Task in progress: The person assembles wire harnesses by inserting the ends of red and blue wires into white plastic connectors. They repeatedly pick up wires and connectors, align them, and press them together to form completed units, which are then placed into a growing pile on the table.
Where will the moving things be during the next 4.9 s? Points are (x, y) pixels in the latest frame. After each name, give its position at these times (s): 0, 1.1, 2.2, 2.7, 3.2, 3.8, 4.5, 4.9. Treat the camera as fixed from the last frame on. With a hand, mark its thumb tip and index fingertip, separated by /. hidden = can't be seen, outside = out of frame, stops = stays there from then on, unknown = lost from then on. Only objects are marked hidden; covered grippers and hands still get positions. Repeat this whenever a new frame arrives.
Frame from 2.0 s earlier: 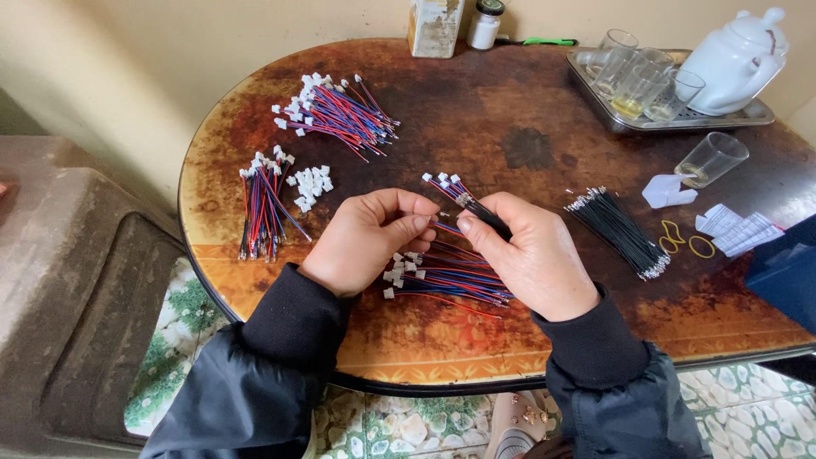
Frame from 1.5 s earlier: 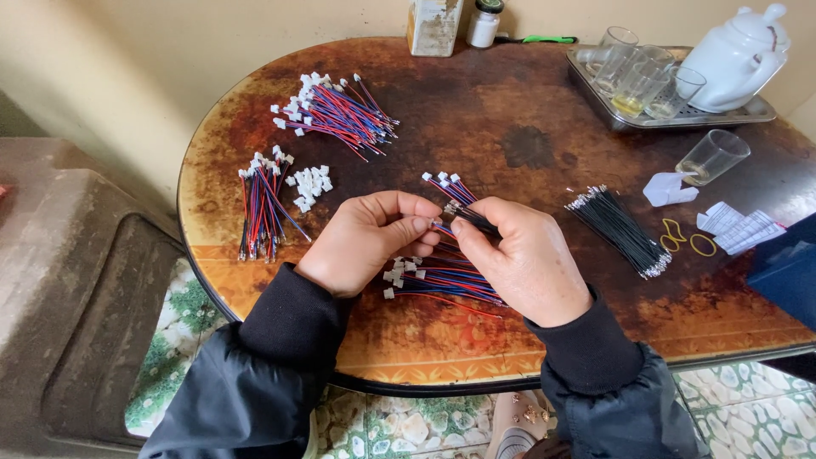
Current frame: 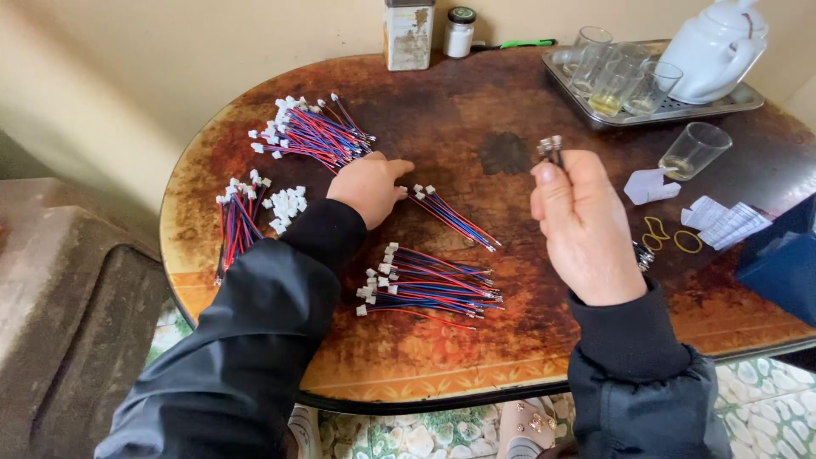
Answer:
small bunch of black wires: (553, 154) (447, 225) (449, 222) (444, 225) (443, 225) (443, 224) (506, 171) (548, 154)
red and blue wire pair with white connector: (440, 217) (432, 257) (429, 250) (420, 234) (420, 234) (423, 234) (438, 262) hidden
left hand: (402, 191)/(409, 171) (414, 226)/(415, 222) (405, 223)/(416, 224) (402, 223)/(409, 210) (402, 225)/(410, 209) (404, 227)/(409, 207) (396, 235)/(407, 229) (421, 202)/(426, 192)
right hand: (550, 164)/(534, 177) (436, 228)/(431, 230) (428, 225)/(427, 232) (427, 229)/(430, 236) (432, 229)/(436, 239) (431, 227)/(433, 236) (491, 182)/(477, 192) (549, 166)/(533, 179)

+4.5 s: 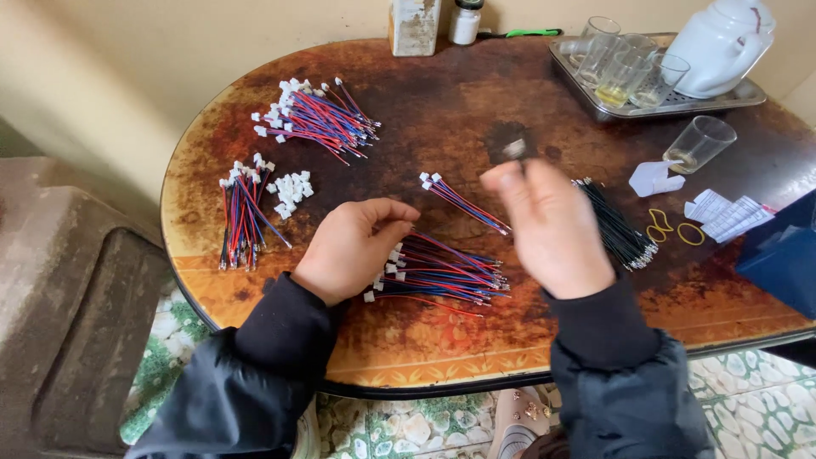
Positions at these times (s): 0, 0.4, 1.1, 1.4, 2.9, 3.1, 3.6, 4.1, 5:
small bunch of black wires: (519, 157) (561, 141) (522, 169) (497, 199) (466, 208) (467, 209) (465, 206) (451, 214) (512, 164)
red and blue wire pair with white connector: hidden (460, 207) (462, 218) (457, 217) (434, 222) (435, 222) (434, 223) (430, 227) hidden
left hand: (404, 222)/(415, 215) (427, 190)/(432, 180) (428, 198)/(423, 193) (424, 200)/(423, 188) (415, 209)/(422, 194) (414, 211)/(420, 195) (416, 210)/(421, 196) (419, 216)/(424, 200) (424, 183)/(422, 175)
right hand: (504, 168)/(488, 179) (562, 153)/(545, 166) (514, 172)/(510, 181) (478, 205)/(477, 212) (447, 217)/(445, 222) (447, 215)/(448, 223) (444, 212)/(449, 218) (436, 218)/(436, 223) (512, 174)/(507, 181)

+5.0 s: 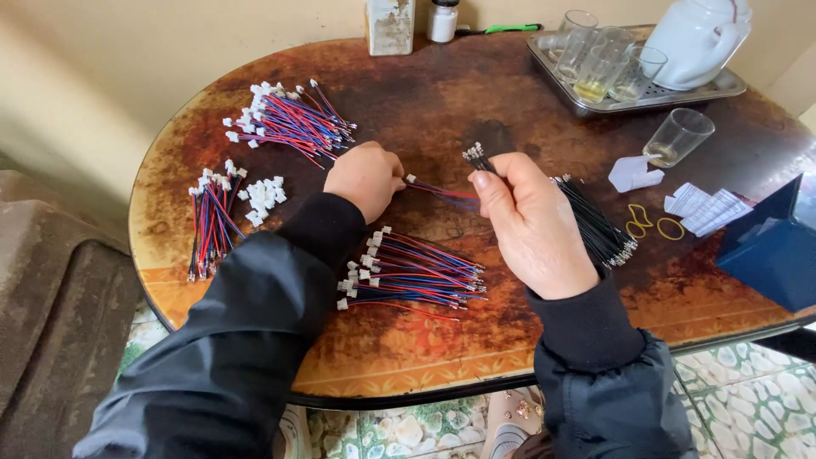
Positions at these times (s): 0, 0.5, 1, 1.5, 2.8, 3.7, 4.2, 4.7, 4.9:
small bunch of black wires: (482, 163) (443, 200) (420, 211) (426, 209) (424, 210) (543, 126) (492, 164) (426, 212) (416, 208)
red and blue wire pair with white connector: (440, 196) (409, 205) (401, 243) (406, 242) (402, 221) (419, 236) (419, 236) hidden hidden
red and blue wire pair with white connector: (449, 193) (449, 193) (449, 193) (449, 193) (449, 193) (449, 193) (446, 186) (399, 242) (387, 242)
left hand: (401, 184)/(400, 175) (378, 204)/(391, 201) (383, 210)/(392, 215) (385, 214)/(394, 223) (378, 211)/(391, 210) (386, 184)/(391, 169) (402, 178)/(402, 176) (397, 217)/(397, 210) (389, 210)/(393, 209)
right hand: (482, 174)/(478, 181) (433, 206)/(430, 213) (408, 215)/(407, 224) (405, 216)/(406, 220) (406, 216)/(411, 216) (533, 142)/(509, 155) (489, 171)/(485, 187) (410, 216)/(407, 219) (402, 211)/(400, 217)

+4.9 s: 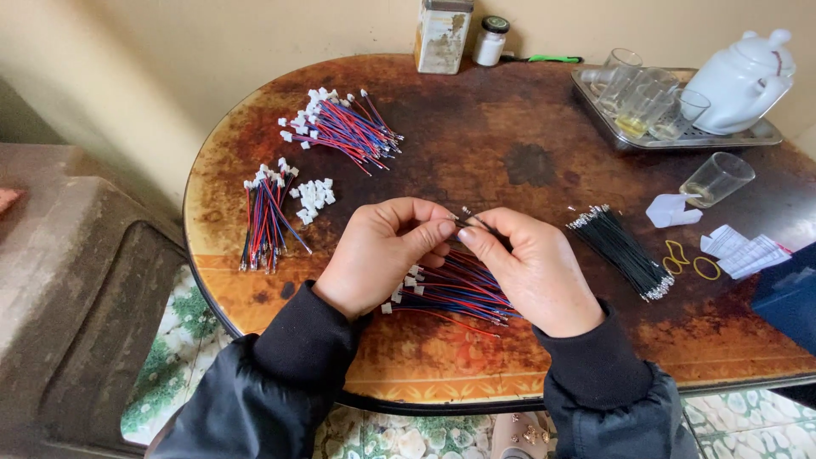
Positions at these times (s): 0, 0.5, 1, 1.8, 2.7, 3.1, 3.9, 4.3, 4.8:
small bunch of black wires: (479, 224) (497, 226) (492, 225) (481, 225) (454, 248) (480, 222) (490, 210) (488, 211) (463, 258)
bundle of red, blue and black harnesses: (265, 217) (265, 217) (265, 217) (265, 217) (265, 217) (265, 217) (265, 217) (265, 216) (253, 232)
red and blue wire pair with white connector: (464, 255) (459, 230) (455, 231) (456, 234) (447, 255) hidden hidden hidden hidden
left hand: (452, 224)/(452, 223) (433, 213)/(442, 209) (433, 221)/(439, 205) (444, 223)/(446, 212) (324, 152)/(335, 139) (314, 154)/(356, 90) (221, 197)/(273, 185) (252, 218)/(273, 221) (265, 193)/(294, 184)
right hand: (466, 226)/(461, 232) (475, 223)/(470, 231) (471, 229)/(471, 232) (463, 220)/(464, 229) (464, 256)/(463, 253) (475, 230)/(473, 232) (485, 219)/(479, 211) (484, 222)/(480, 216) (445, 325)/(461, 256)

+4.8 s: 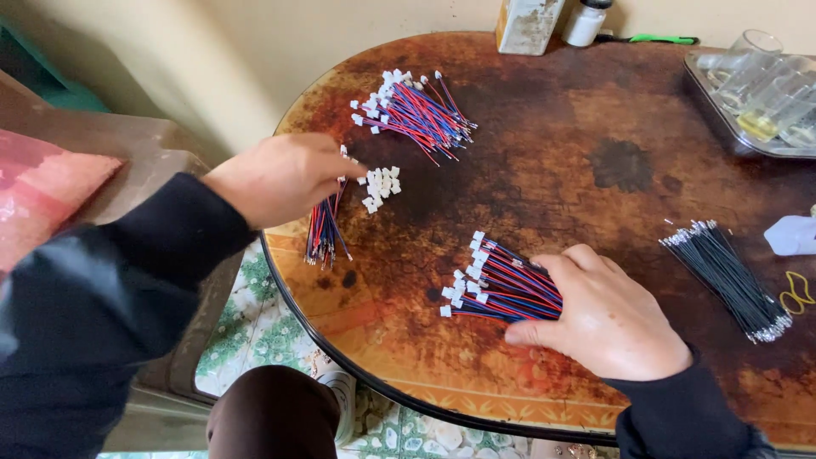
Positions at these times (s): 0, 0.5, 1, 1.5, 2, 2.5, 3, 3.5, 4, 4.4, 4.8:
small bunch of black wires: (535, 268) (540, 267) hidden hidden hidden (366, 170) (390, 145) (374, 162) (361, 160) (362, 153) (356, 151)
bundle of red, blue and black harnesses: (506, 286) (508, 275) (512, 268) (496, 236) (337, 182) (332, 204) (329, 187) (338, 179) (326, 173) stops
bundle of red, blue and black harnesses: (325, 219) (325, 219) (325, 219) (325, 219) (314, 211) (320, 205) (319, 185) (329, 177) (314, 170) stops
heap of white plastic connectors: (380, 186) (391, 181) (406, 173) stops
left hand: (338, 182)/(366, 174) (386, 207)/(382, 169) (390, 146)/(393, 116) (283, 165)/(281, 159) (302, 152)/(303, 164) (333, 183)/(291, 155) (338, 201)/(289, 140) (350, 206)/(300, 143) (316, 186)/(287, 146) (319, 188)/(292, 146) (324, 192)/(295, 146)
right hand: (508, 338)/(533, 265) (510, 305)/(548, 277) (520, 291)/(548, 289) (498, 263)/(529, 271) (337, 196)/(363, 201) (360, 180)/(356, 193) (382, 160)/(377, 157) (363, 186)/(369, 175) (351, 181)/(357, 172) (350, 170)/(355, 166) (345, 170)/(360, 173)

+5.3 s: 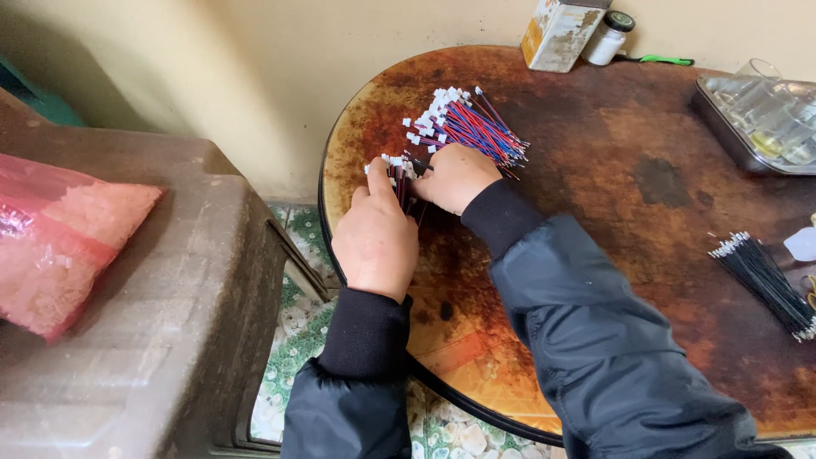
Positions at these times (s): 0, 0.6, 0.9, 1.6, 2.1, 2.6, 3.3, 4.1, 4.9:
small bunch of black wires: (425, 166) (438, 158) (431, 175) hidden hidden hidden hidden (675, 293) (679, 293)
large bundle of red and blue wires with connectors: (467, 126) (467, 126) (467, 126) (461, 124) (513, 122) (622, 227) (633, 267) (614, 273) (614, 273)
bundle of red, blue and black harnesses: (404, 191) (405, 194) (405, 195) (420, 192) (427, 193) (443, 211) stops
bundle of red, blue and black harnesses: (394, 187) (393, 190) (394, 191) (408, 188) (415, 189) (432, 210) stops
heap of white plastic connectors: (476, 191) (476, 191) (476, 191) (476, 191) (476, 191) (476, 191) (494, 186) (532, 150) (556, 163)
left hand: (404, 217)/(372, 162) (398, 216)/(365, 165) (402, 217)/(370, 164) (415, 221)/(382, 162) (426, 224)/(395, 169) (459, 219)/(409, 155) (549, 192)/(502, 148) (552, 183)/(540, 159) (663, 246)/(607, 236)
right hand: (418, 183)/(429, 193) (432, 179)/(434, 182) (429, 195)/(432, 196) (454, 163)/(501, 109) (519, 142)/(540, 138) (631, 253)/(660, 262) (661, 286)/(673, 263) (671, 301)/(674, 262) (677, 300)/(659, 290)

